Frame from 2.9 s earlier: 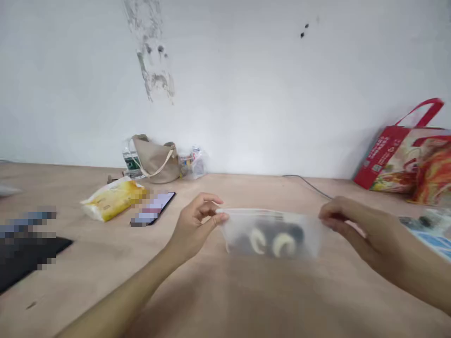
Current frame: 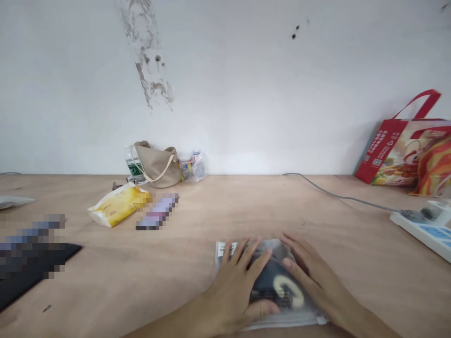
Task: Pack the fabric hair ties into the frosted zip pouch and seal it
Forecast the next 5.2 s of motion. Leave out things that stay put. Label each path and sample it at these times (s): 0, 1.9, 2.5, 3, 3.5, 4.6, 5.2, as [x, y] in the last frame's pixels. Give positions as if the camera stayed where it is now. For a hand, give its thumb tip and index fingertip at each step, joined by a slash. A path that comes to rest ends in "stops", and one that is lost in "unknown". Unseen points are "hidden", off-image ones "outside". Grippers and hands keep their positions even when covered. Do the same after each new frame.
frosted zip pouch: [269, 282] [264, 254] [264, 255] [256, 216] [241, 201] [254, 221] [253, 229]
right hand: [287, 262]/[280, 242] [272, 255]/[274, 271] [292, 267]/[289, 276] [286, 232]/[282, 237] [266, 226]/[255, 223] [279, 229]/[266, 216] [278, 248]/[260, 211]

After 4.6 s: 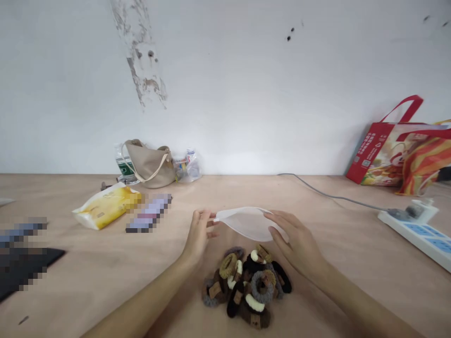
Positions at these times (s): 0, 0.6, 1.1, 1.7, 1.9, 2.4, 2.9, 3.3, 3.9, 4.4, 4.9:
frosted zip pouch: [248, 223] [248, 230] [250, 230] [252, 230] [253, 231] [252, 232] [251, 231] [251, 229] [249, 230] [251, 230] [247, 229]
black hair tie with tag: [282, 277] [282, 277] [282, 277] [284, 274] [281, 253] [249, 235] stops
gray knitted hair tie: [263, 285] [263, 285] [263, 285] [263, 285] [263, 285] [263, 291] [235, 230] [235, 230] [235, 230] [235, 230] hidden
tan knitted hair tie: hidden hidden hidden hidden hidden hidden [265, 294] [263, 286] [235, 235] stops
dark gray hair tie: hidden hidden hidden hidden hidden hidden [276, 290] [276, 290] [276, 290] [282, 261] [235, 224]
left hand: [213, 212]/[213, 212] [228, 237]/[224, 208] [228, 235]/[230, 232] [224, 237]/[233, 237] [227, 238]/[232, 239] [232, 245]/[237, 246] [228, 242]/[235, 244] stops
right hand: [273, 230]/[260, 217] [272, 249]/[254, 212] [273, 238]/[264, 220] [301, 282]/[296, 286] [299, 260]/[290, 258] [284, 297]/[269, 302] [273, 264]/[263, 252] [277, 293]/[273, 310] [276, 251]/[270, 251] [293, 259]/[285, 261] [275, 262]/[263, 260]

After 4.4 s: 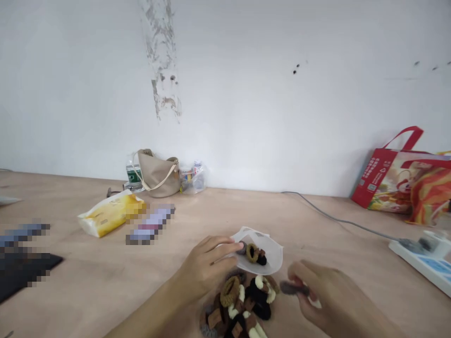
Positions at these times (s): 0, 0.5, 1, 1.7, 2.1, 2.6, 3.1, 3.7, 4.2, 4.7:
frosted zip pouch: [258, 251] [253, 249] [255, 251] [255, 251] [255, 251] [252, 253] stops
dark gray hair tie: [292, 288] [244, 242] [244, 242] [244, 242] [244, 242] [244, 242] [244, 242] [244, 242] [244, 242] hidden
olive brown hair tie: [272, 284] [271, 280] [257, 252] [257, 252] [257, 252] hidden hidden hidden hidden hidden
cream hair tie with tag: [259, 282] [259, 282] [259, 282] [274, 287] [281, 289] [305, 321] [285, 319] [238, 254] stops
black hair tie with tag: hidden hidden hidden [263, 284] [263, 284] [263, 284] [263, 284] [263, 284] [260, 247] [260, 258]
right hand: [302, 287]/[293, 290] [282, 290]/[269, 285] [279, 275]/[276, 278] unknown

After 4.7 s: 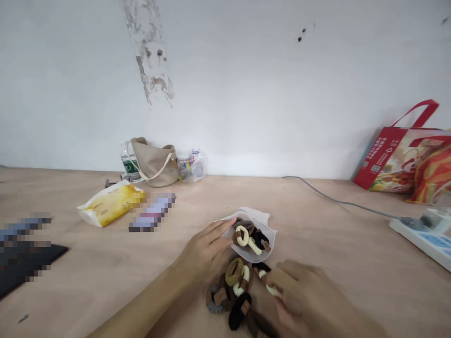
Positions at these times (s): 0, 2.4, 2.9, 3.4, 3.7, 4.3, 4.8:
frosted zip pouch: [250, 235] [253, 244] [256, 238] stops
dark brown hair tie with tag: [259, 325] [254, 250] [244, 238] [244, 238] [244, 238] hidden hidden
black hair tie with tag: [240, 311] [240, 311] [251, 267] [265, 243] stops
tan knitted hair tie: [234, 271] [234, 271] [234, 271] [236, 267] [241, 273] [248, 226] [248, 226]
cream hair tie with tag: [242, 280] [242, 280] [242, 280] [243, 282] [243, 284] [244, 288] [258, 240]
left hand: [228, 244]/[234, 247] [227, 249]/[236, 249] [228, 244]/[236, 244] [230, 238]/[238, 237] [229, 240]/[238, 237] [228, 241]/[237, 241] [228, 234]/[236, 236]

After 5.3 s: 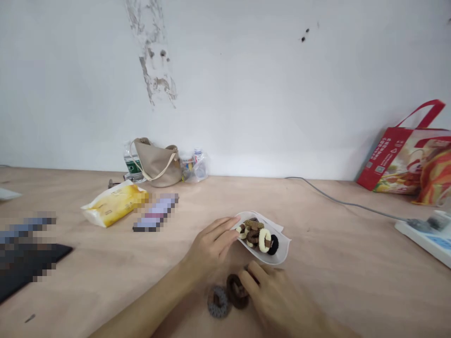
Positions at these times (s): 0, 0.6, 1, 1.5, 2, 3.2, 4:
frosted zip pouch: [263, 239] [263, 240] [263, 239] [262, 240] [257, 237] [271, 248] [257, 256]
gray hair tie with tag: [247, 269] [245, 237] [245, 237] [245, 237] hidden hidden hidden
dark brown hair tie: [237, 290] [243, 289] [266, 254] [266, 254] [266, 254] hidden hidden
gray knitted hair tie: [218, 301] [218, 301] [218, 301] [217, 314] [258, 233] hidden hidden
left hand: [234, 236]/[241, 238] [233, 236]/[240, 238] [233, 237]/[241, 238] [232, 237]/[241, 239] [226, 232]/[233, 235] [235, 225]/[232, 215] [231, 234]/[227, 218]
right hand: [253, 281]/[246, 285] [237, 312]/[241, 318] [243, 287]/[233, 279] [227, 311]/[231, 321] [295, 247]/[278, 249] [316, 229]/[302, 229] [308, 241]/[309, 259]

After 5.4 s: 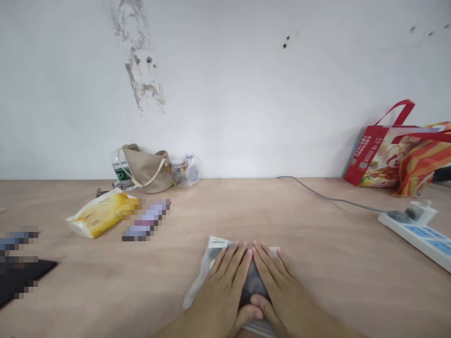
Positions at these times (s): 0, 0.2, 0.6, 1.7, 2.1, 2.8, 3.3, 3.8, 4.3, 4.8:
frosted zip pouch: [243, 284] [243, 284] [243, 284] [229, 265] [243, 261] [255, 268] [257, 242] [259, 252] [234, 204] [244, 208]
left hand: [259, 315]/[253, 251] [260, 323]/[254, 256] [261, 313]/[255, 253] [275, 295]/[275, 304] [255, 281]/[254, 286] [217, 250]/[211, 274] [236, 238]/[235, 257] [225, 248]/[232, 258] [219, 216]/[221, 222] [232, 215]/[233, 216]
right hand: [252, 294]/[246, 255] [253, 303]/[247, 258] [251, 295]/[249, 255] [272, 276]/[265, 269] [281, 261]/[276, 256] [291, 261]/[309, 283] [282, 251]/[282, 263] [288, 258]/[279, 256] [277, 228]/[269, 226] [257, 232]/[243, 231]

